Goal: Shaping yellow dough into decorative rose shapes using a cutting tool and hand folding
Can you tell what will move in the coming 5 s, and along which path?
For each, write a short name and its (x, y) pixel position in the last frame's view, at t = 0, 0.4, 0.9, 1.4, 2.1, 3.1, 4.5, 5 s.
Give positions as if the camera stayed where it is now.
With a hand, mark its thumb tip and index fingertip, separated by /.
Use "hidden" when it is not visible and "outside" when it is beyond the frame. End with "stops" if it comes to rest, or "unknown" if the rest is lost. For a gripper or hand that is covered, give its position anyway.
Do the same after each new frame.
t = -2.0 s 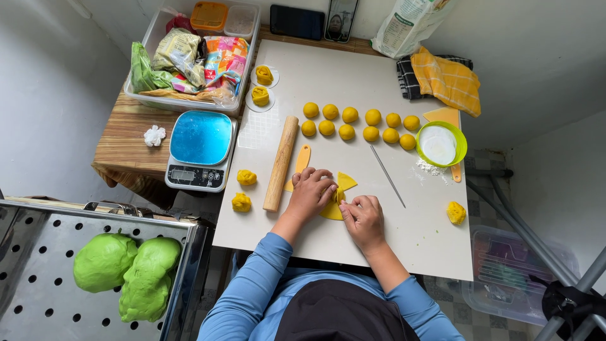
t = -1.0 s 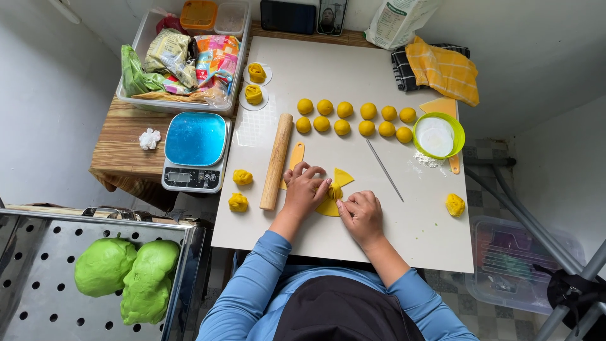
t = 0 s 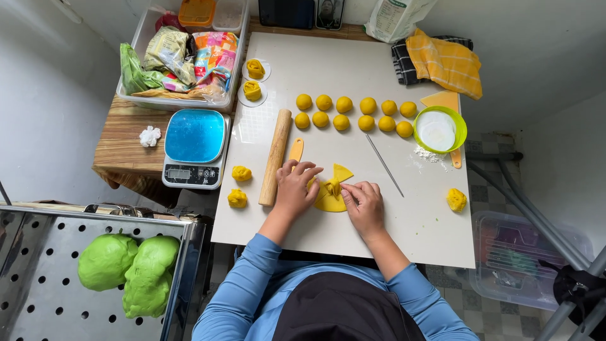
left hand: (316, 181)/(321, 172) (319, 192)/(326, 183) (326, 184)/(336, 180) (329, 183)/(336, 181) (321, 187)/(331, 176) (332, 189)/(334, 184) (320, 202)/(326, 182) (325, 183)/(328, 184)
right hand: (344, 192)/(341, 187) (343, 191)/(341, 185) (340, 192)/(340, 182) (335, 198)/(339, 184) (332, 199)/(344, 190) (337, 193)/(339, 186) (330, 186)/(332, 186) (332, 183)/(335, 187)

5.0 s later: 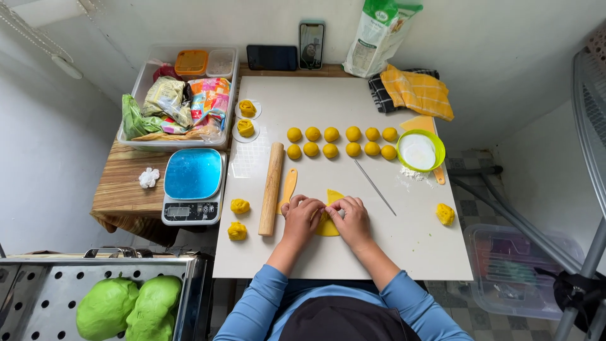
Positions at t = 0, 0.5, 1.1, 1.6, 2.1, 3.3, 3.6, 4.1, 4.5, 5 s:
thin metal stick: (375, 187) (375, 187) (375, 187) (375, 187) (375, 187) (375, 187) (375, 187) (373, 184) (375, 182) (321, 199)
small orange plastic dough scraper: (289, 189) (289, 189) (289, 189) (289, 189) (289, 189) (289, 189) (289, 189) (287, 188) (285, 176) (281, 175)
left hand: (322, 208)/(324, 209) (317, 210)/(322, 203) (320, 227)/(323, 204) (305, 222)/(301, 199) (309, 211)/(307, 205) (306, 207)/(312, 190) (321, 223)/(322, 205) (322, 231)/(307, 205) (318, 216)/(297, 188) (319, 241)/(307, 214)
right hand: (329, 207)/(332, 211) (333, 205)/(334, 203) (341, 209)/(339, 209) (343, 209)/(341, 210) (343, 208)/(342, 209) (343, 211)/(341, 211) (342, 210)/(341, 212) (366, 200)/(367, 195) (386, 193)/(388, 195) (323, 194)/(325, 194)

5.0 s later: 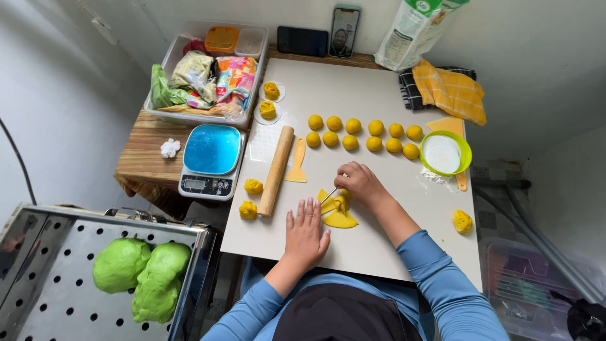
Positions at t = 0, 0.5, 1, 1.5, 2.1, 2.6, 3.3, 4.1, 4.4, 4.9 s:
thin metal stick: (335, 190) (331, 189) (325, 185) (324, 179) (338, 222) (325, 220) (316, 214) (312, 215) (310, 213) (321, 212)
left hand: (328, 232)/(319, 203) (335, 228)/(312, 201) (335, 220)/(303, 192) (331, 213)/(305, 187) (316, 219)/(327, 191) (310, 222)/(325, 196) (320, 212)/(318, 198) (314, 213)/(312, 196) (308, 214)/(305, 199) (302, 213)/(303, 193)
right hand: (337, 185)/(340, 185) (332, 185)/(336, 183) (324, 175)/(331, 173) (334, 177)/(339, 175) (344, 232)/(343, 231) (325, 238)/(324, 222) (316, 242)/(316, 241) (314, 241)/(315, 241) (315, 241)/(316, 235) (329, 236)/(325, 230)

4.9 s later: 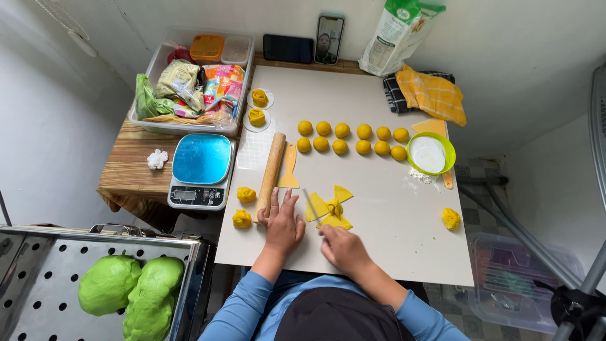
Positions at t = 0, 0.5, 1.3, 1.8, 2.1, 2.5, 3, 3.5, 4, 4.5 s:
thin metal stick: (316, 216) (385, 186) stops
left hand: (298, 218)/(297, 198) (314, 217)/(311, 200) (317, 218)/(315, 201) (321, 218)/(316, 210) (322, 217)/(316, 207) (323, 214)/(318, 204) (321, 217)/(320, 201) stops
right hand: (325, 240)/(321, 234) (386, 205)/(384, 201) stops

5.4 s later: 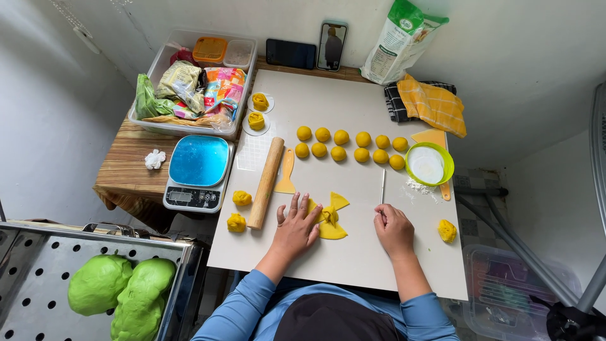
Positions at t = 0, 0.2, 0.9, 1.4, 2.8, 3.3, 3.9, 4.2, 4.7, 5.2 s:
left hand: (317, 226)/(320, 208) (317, 226)/(321, 207) (317, 225)/(321, 209) (314, 225)/(314, 201) (307, 221)/(300, 206) (311, 219)/(306, 216) (320, 223)/(318, 218) (322, 224)/(320, 217) (322, 227)/(320, 215) (323, 228)/(320, 210)
right hand: (381, 213)/(378, 211) (380, 213)/(377, 211) (381, 213)/(378, 211) (384, 208)/(382, 205) (310, 205)/(312, 205) (312, 205)/(314, 208) (318, 205)/(321, 207) (320, 205)/(322, 207) stops

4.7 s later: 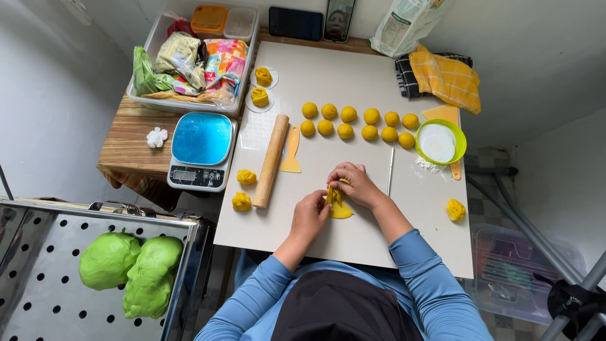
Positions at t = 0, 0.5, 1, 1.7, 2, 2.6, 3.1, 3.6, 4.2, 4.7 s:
right hand: (328, 184)/(329, 184) (331, 183)/(331, 183) (333, 181)/(336, 185) (332, 183)/(334, 186) (330, 182)/(335, 186) (333, 181)/(335, 184) (335, 185)/(337, 186) (337, 186)/(340, 185) (340, 203)/(346, 201) (337, 207)/(342, 207)

